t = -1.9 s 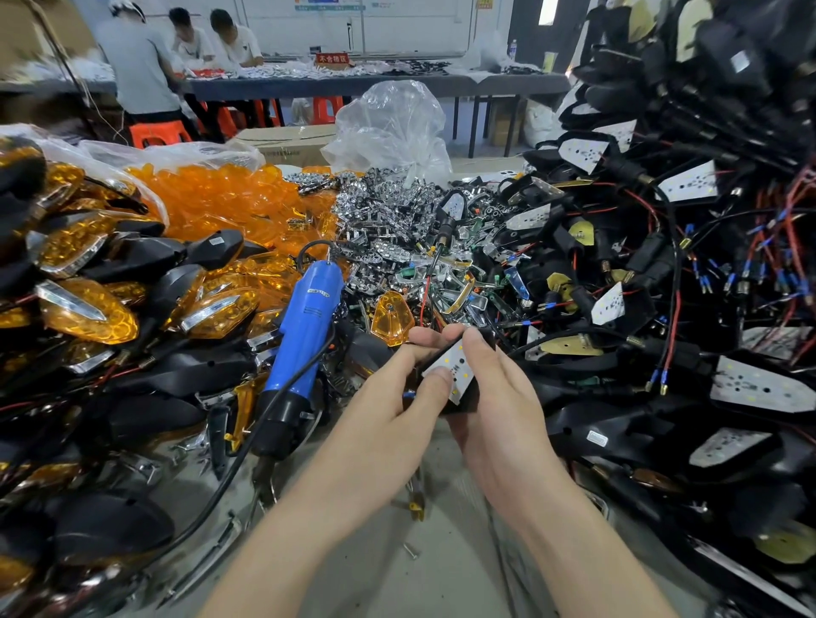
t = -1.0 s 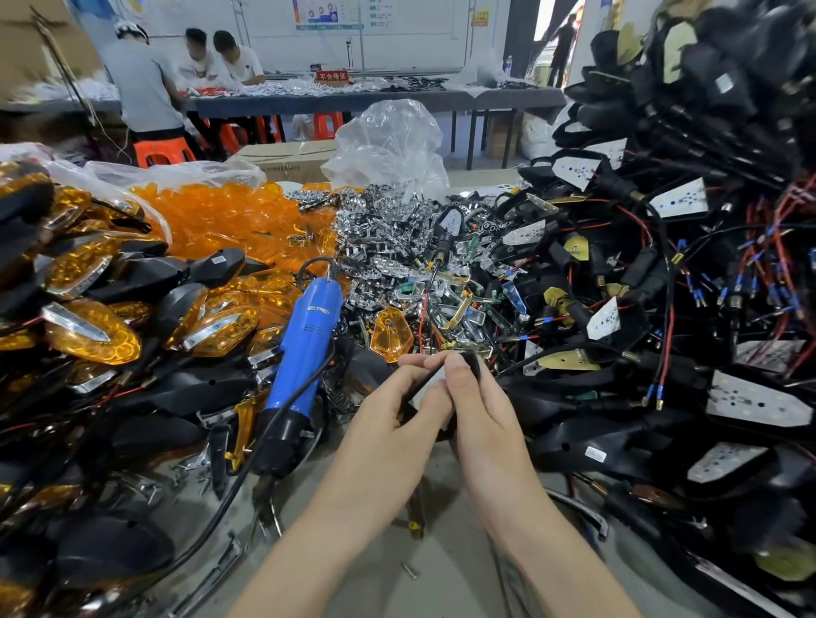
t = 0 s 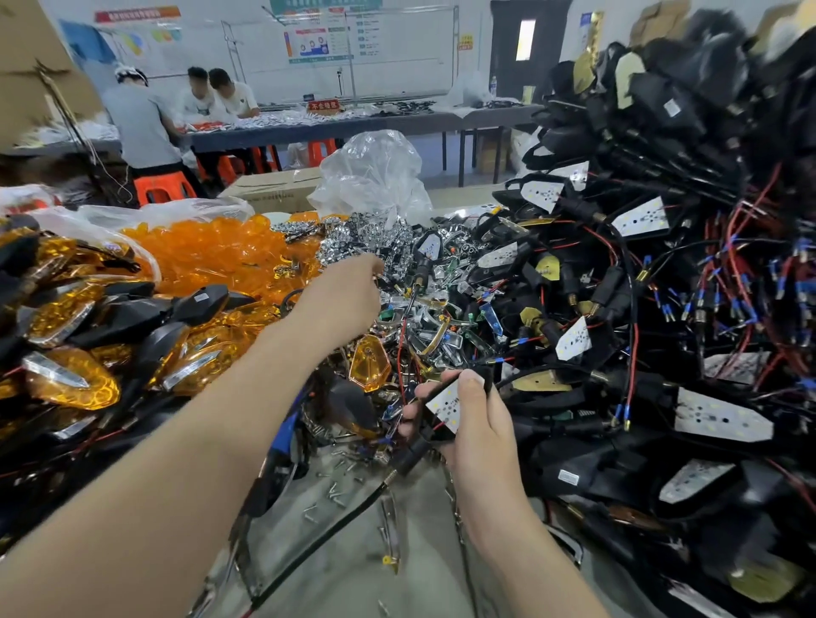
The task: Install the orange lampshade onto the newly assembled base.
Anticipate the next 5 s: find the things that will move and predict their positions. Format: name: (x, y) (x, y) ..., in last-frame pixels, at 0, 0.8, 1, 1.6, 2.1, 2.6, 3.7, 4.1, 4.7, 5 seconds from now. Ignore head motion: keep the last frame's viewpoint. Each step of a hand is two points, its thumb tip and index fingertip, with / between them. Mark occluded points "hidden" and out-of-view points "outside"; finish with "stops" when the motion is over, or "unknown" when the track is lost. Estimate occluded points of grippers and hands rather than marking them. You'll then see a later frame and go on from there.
black lamp base with white LED board and cable: (453, 403) (459, 399) (459, 397) (465, 396) (462, 398) (461, 399) (472, 396) (463, 398) stops
chrome multi-hole reflector: hidden hidden (357, 252) (369, 407) (369, 385) (344, 401) (397, 461) (392, 455) (422, 472) (434, 506)
left hand: (364, 284)/(381, 261) (371, 251)/(364, 259) (328, 240)/(355, 252) (360, 388)/(382, 407) (367, 394)/(366, 381) (361, 400)/(363, 374) (414, 473)/(405, 446) (408, 466)/(414, 432) (341, 396)/(360, 395) (404, 454)/(414, 447)
right hand: (463, 372)/(438, 383) (471, 367)/(446, 375) (472, 366)/(444, 374) (480, 365)/(449, 371) (475, 366)/(448, 374) (474, 368)/(446, 376) (484, 367)/(454, 374) (481, 367)/(450, 376) (481, 365)/(452, 358) (474, 369)/(445, 382)

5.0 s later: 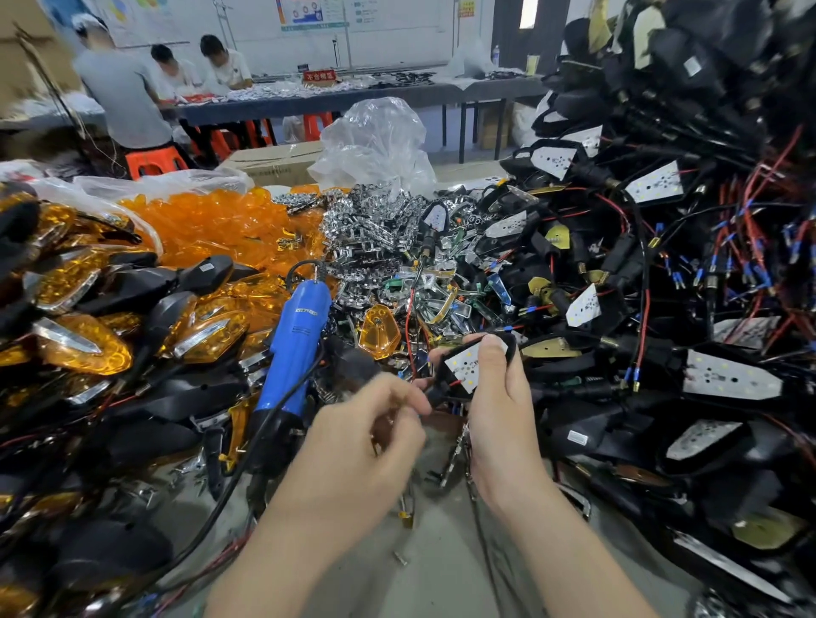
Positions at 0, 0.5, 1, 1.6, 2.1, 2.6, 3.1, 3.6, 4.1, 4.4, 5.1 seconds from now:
black lamp base with white LED board and cable: (472, 364) (474, 363) (475, 363) (474, 363) (466, 363) (460, 366) (454, 371) (459, 372) stops
chrome multi-hole reflector: (449, 461) (445, 439) (363, 348) (383, 361) (410, 379) (431, 371) (449, 367) (452, 368) (463, 369) stops
left hand: (418, 413)/(428, 407) (420, 439)/(426, 438) (375, 357)/(374, 375) (411, 387)/(402, 344) (432, 403)/(421, 350) (447, 407)/(425, 337) (455, 396)/(433, 339) (457, 399)/(440, 339) (436, 385)/(446, 343) (430, 394)/(443, 348) (422, 393)/(431, 337)
right hand: (485, 334)/(456, 346) (489, 332)/(461, 339) (490, 335)/(462, 342) (489, 331)/(459, 338) (485, 336)/(454, 337) (463, 339)/(438, 347) (479, 342)/(449, 321) (472, 346)/(439, 328) (456, 349)/(443, 339) (457, 351)/(444, 343) (452, 355)/(436, 346)

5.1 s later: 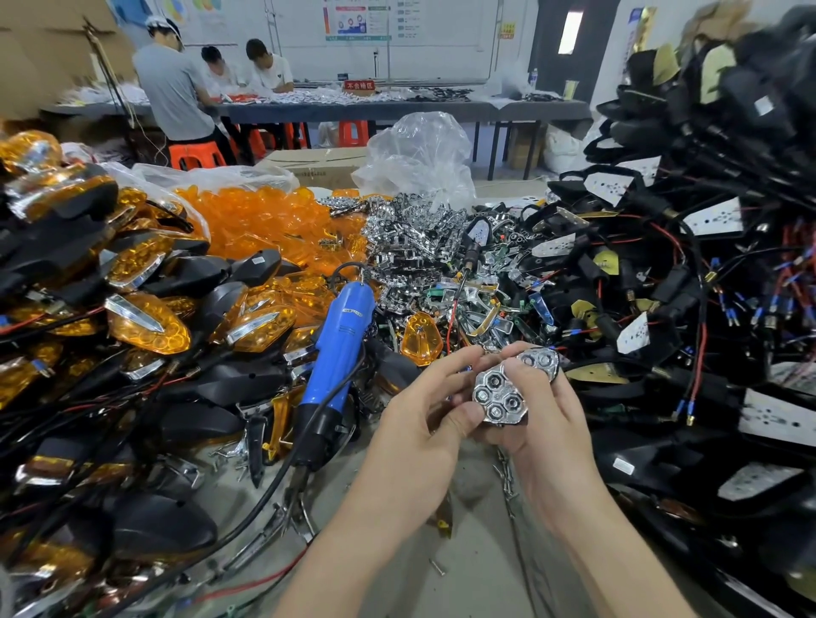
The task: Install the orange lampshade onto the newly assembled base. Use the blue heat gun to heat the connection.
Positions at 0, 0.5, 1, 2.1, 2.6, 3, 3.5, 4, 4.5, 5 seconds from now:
black lamp base with white LED board and cable: (513, 387) (560, 375) (566, 372) (595, 365) (613, 371) (618, 373) (591, 378) (561, 370) (548, 368) (550, 370)
chrome multi-hole reflector: (514, 385) (562, 372) (566, 370) (591, 360) (614, 366) (604, 369) (590, 372) (565, 367) (552, 365) (554, 366)
left hand: (469, 404)/(486, 349) (486, 431)/(489, 402) (476, 429)/(477, 406) (437, 420)/(413, 422) (376, 405)/(356, 411) (340, 390)/(326, 402) (305, 401)/(302, 402) (438, 420)/(436, 418) stops
right hand: (505, 369)/(490, 359) (556, 345)/(554, 342) (560, 343)/(561, 340) (602, 328)/(587, 337) (628, 341)/(613, 343) unknown

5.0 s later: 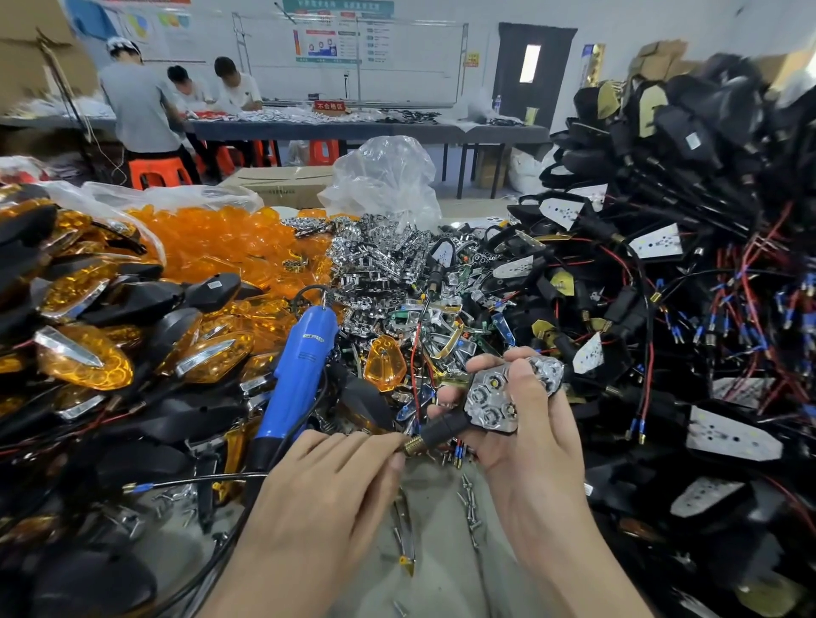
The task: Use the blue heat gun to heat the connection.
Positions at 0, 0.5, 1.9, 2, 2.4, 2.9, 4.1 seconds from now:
black lamp base with white LED board and cable: (506, 396) (508, 397) (481, 408) (480, 409) (481, 414) (478, 415) (473, 414)
chrome multi-hole reflector: (509, 394) (510, 395) (481, 406) (480, 407) (481, 411) (478, 413) (473, 411)
left hand: (397, 452)/(401, 446) (401, 459)/(407, 449) (462, 399)/(488, 383) (464, 397)/(487, 380) (473, 403)/(489, 404) (466, 406)/(481, 391) (467, 405)/(483, 385)
right hand: (513, 366)/(495, 366) (513, 363)/(493, 368) (468, 377)/(448, 380) (473, 379)/(446, 378) (489, 369)/(459, 379) (484, 375)/(451, 394) (480, 366)/(451, 383)

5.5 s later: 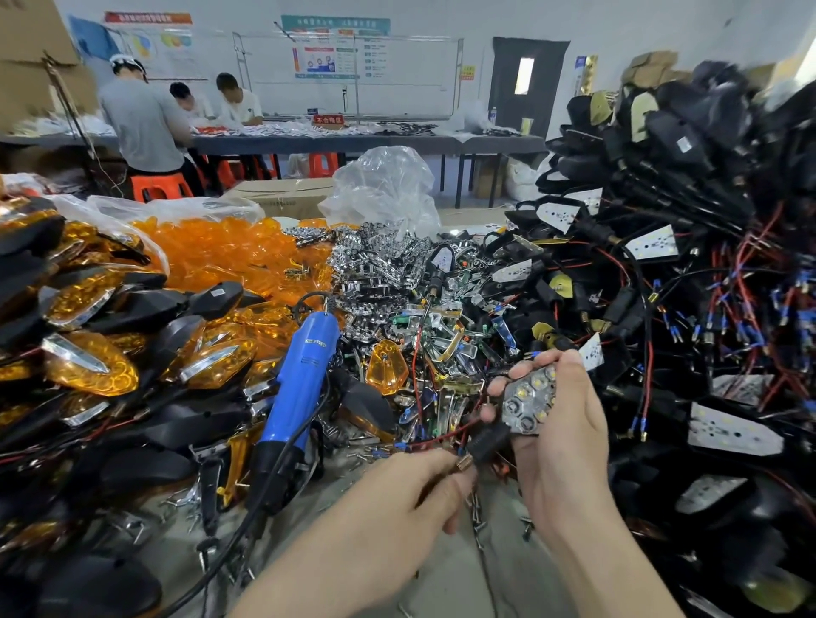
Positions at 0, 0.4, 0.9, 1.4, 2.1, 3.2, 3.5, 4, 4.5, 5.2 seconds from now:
black lamp base with white LED board and cable: (530, 400) (528, 399) (555, 394) (536, 394) (495, 414) (480, 425) (480, 421) (486, 405) (481, 400) (464, 408)
chrome multi-hole reflector: (532, 398) (529, 397) (557, 391) (539, 392) (496, 412) (483, 420) (481, 417) (481, 399) (471, 395) (455, 400)
orange lampshade with chrome strip: (386, 367) (386, 367) (386, 367) (386, 367) (408, 350) (440, 400) (442, 393) (411, 398) (417, 399) (428, 407)
left hand: (470, 465)/(461, 502) (454, 464)/(464, 498) (476, 460)/(486, 496) (456, 456)/(469, 481) (383, 360)/(401, 351) (440, 454)/(432, 415) (434, 452)/(431, 393) (419, 433)/(428, 389) (436, 436)/(428, 378) (443, 450)/(434, 392)
right hand: (563, 351)/(531, 363) (561, 351)/(527, 363) (557, 345)/(547, 352) (529, 356)/(526, 356) (484, 367)/(473, 362) (446, 389)/(439, 378) (450, 381)/(438, 374) (478, 382)/(466, 351) (483, 363)/(456, 341) (458, 374)/(434, 354)

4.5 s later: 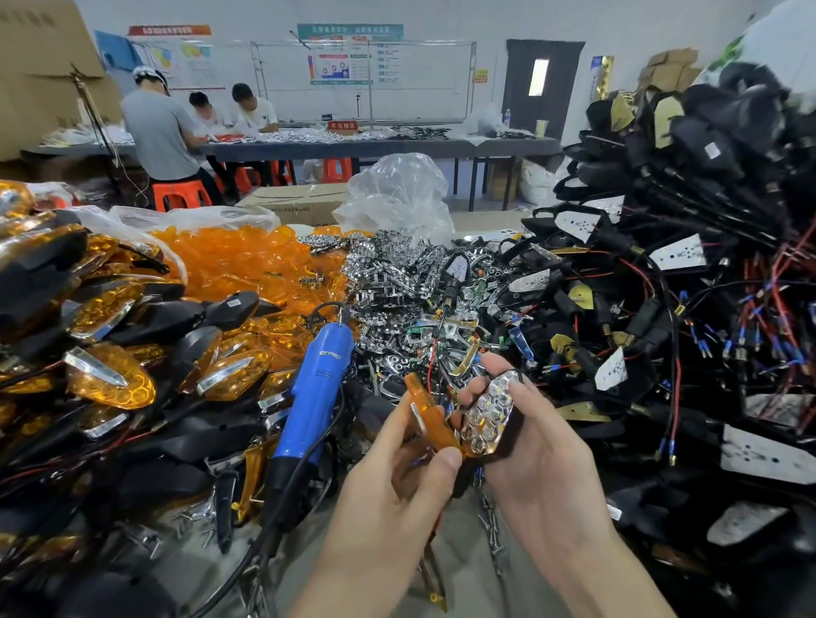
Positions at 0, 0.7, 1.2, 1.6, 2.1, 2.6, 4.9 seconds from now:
black lamp base with white LED board and cable: (498, 422) (482, 429) (477, 434) (483, 439) (467, 439) (434, 427) (475, 471)
chrome multi-hole reflector: (488, 415) (471, 421) hidden hidden hidden hidden hidden
orange lampshade with chrome strip: (432, 418) (444, 426) (454, 432) (478, 429) (463, 429) (456, 429) (475, 465)
left hand: (452, 457)/(444, 397) (459, 471)/(450, 411) (470, 477)/(461, 409) (478, 456)/(478, 407) (471, 447)/(466, 408) (448, 451)/(447, 405) (477, 456)/(485, 425)
right hand: (501, 383)/(473, 359) (475, 394)/(450, 372) (467, 402)/(444, 375) (475, 397)/(458, 378) (478, 383)/(447, 373) (489, 400)/(450, 374) (492, 407)/(454, 419)

